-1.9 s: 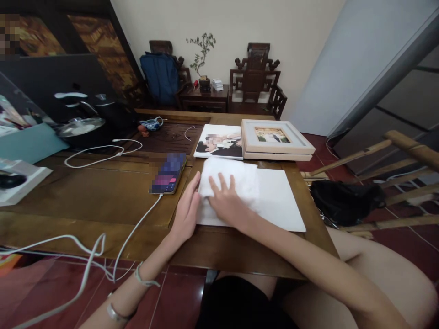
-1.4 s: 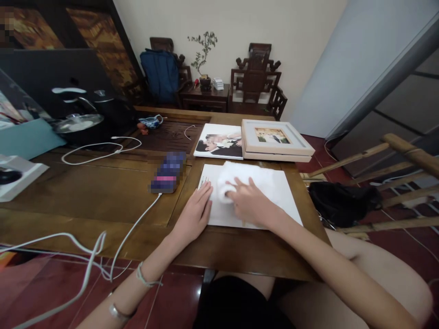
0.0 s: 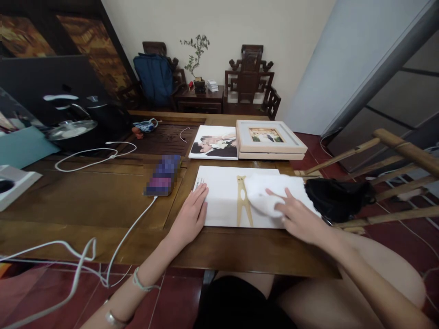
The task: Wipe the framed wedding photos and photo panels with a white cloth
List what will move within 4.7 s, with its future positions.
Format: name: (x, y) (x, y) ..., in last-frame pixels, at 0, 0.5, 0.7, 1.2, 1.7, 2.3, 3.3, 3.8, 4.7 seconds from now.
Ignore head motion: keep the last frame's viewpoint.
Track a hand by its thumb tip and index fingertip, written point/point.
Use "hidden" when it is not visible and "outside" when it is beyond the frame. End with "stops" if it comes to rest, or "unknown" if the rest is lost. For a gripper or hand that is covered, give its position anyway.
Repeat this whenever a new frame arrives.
white cloth: (278, 196) (275, 188) (293, 229) (270, 169) (296, 228) (252, 192) (250, 230) (234, 180) (222, 203)
left hand: (207, 204)/(212, 189) (207, 204)/(212, 189) (207, 204)/(212, 189) (207, 204)/(212, 189) (207, 204)/(212, 189) (207, 204)/(212, 189) (207, 204)/(211, 189) (204, 201)/(209, 185) (189, 195)/(192, 178)
right hand: (289, 218)/(275, 219) (283, 208)/(271, 211) (305, 260)/(287, 262) (280, 179)/(276, 183) (309, 253)/(290, 255) (244, 219)/(235, 217) (229, 256)/(225, 252) (219, 201)/(214, 197) (207, 231)/(200, 226)

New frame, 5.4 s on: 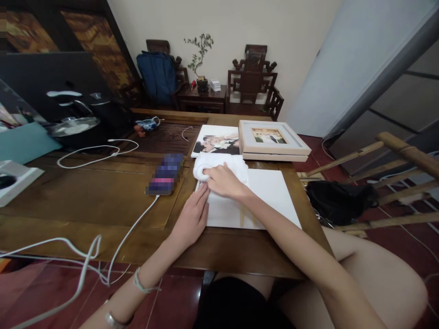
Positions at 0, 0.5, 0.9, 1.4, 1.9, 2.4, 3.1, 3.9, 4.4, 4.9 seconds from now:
white cloth: (221, 170) (279, 181) (287, 217) (275, 175) (288, 224) (272, 170) (276, 188) (257, 212) (250, 193) (244, 181)
right hand: (214, 177)/(206, 179) (279, 191)/(271, 195) (295, 244)/(288, 250) (269, 185)/(267, 189) (295, 245)/(292, 251) (267, 175)/(269, 182) (269, 199)/(268, 204) (254, 232)/(238, 231) (240, 215)/(230, 213) (232, 194)/(225, 190)

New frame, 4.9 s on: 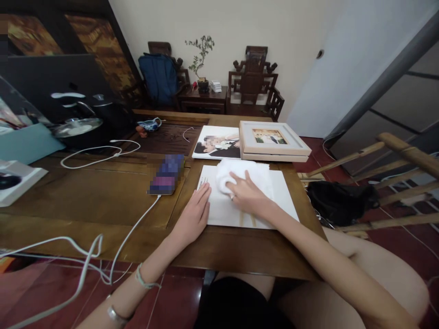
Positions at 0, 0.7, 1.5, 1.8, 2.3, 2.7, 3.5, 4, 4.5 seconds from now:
white cloth: (244, 181) (246, 204) (247, 196) (228, 173) (272, 172) (298, 223) (280, 192) (273, 193) (261, 221)
right hand: (233, 194)/(225, 190) (244, 226)/(231, 224) (239, 214)/(231, 211) (222, 183)/(212, 182) (272, 177)/(265, 181) (309, 247)/(291, 248) (287, 213)/(279, 217) (283, 209)/(278, 213) (260, 254)/(244, 254)

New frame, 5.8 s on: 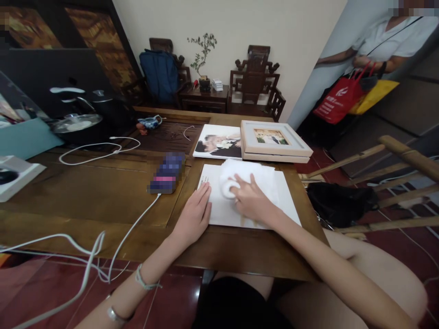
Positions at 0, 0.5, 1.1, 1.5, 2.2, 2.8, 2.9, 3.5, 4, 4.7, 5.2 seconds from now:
white cloth: (248, 181) (249, 227) (231, 179) (240, 199) (261, 171) (284, 210) (281, 198) (289, 222) (274, 172) (285, 220) (254, 187)
left hand: (211, 204)/(215, 187) (209, 204)/(215, 187) (201, 196)/(203, 178) (211, 203)/(214, 185) unknown
right hand: (238, 200)/(228, 195) (229, 253)/(221, 246) (218, 196)/(211, 190) (237, 218)/(228, 220) (259, 173)/(255, 177) (298, 234)/(289, 240) (291, 217)/(284, 222) (291, 249)/(286, 257) (268, 181)/(277, 189) (289, 239)/(287, 243) (242, 206)/(234, 204)

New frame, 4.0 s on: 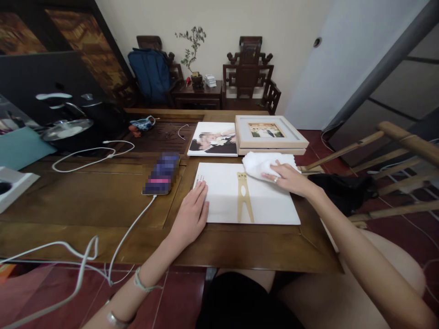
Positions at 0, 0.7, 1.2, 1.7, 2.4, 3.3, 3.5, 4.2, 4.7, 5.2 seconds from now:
white cloth: (270, 166) (281, 213) (250, 182) (244, 187) (242, 220) (242, 204) (243, 174) (239, 187) (230, 165) (287, 194)
right hand: (264, 176)/(273, 183) (286, 232)/(285, 236) (239, 202)/(231, 201) (240, 204)/(229, 204) (223, 243)/(218, 240) (236, 227)/(228, 225) (232, 189)/(224, 182) (238, 203)/(231, 205) (216, 169)/(215, 165) (295, 210)/(286, 215)

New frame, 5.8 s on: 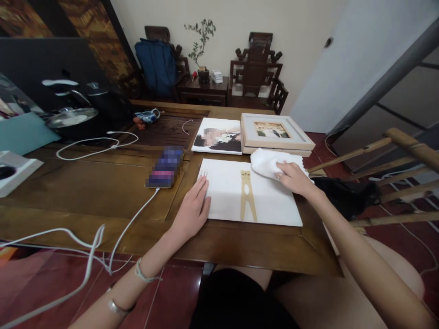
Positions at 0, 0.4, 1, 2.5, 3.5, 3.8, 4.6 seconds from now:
white cloth: (278, 167) (293, 213) (268, 172) (241, 175) (231, 165) (250, 166) (278, 185)
right hand: (278, 175)/(276, 180) (297, 236)/(291, 242) (260, 180)/(252, 182) (226, 191)/(219, 187) (222, 173)/(216, 174) (250, 169)/(247, 175) (284, 197)/(283, 203)

